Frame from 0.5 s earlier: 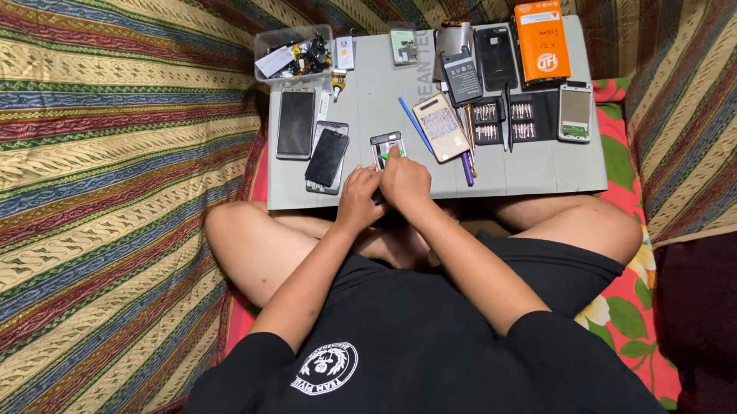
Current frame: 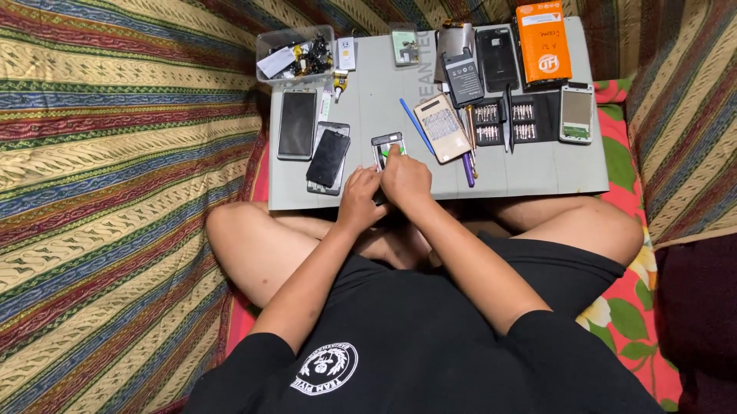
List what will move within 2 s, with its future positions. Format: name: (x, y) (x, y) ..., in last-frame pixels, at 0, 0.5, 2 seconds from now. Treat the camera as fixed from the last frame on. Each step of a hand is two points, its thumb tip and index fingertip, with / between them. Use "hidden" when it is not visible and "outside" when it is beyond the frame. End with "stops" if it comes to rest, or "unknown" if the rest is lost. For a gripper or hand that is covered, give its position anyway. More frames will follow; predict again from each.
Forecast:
green plastic pry tool: (390, 153) (391, 152) (413, 147)
right hand: (387, 171)/(399, 155) (388, 169)/(398, 159) (417, 164)/(422, 147)

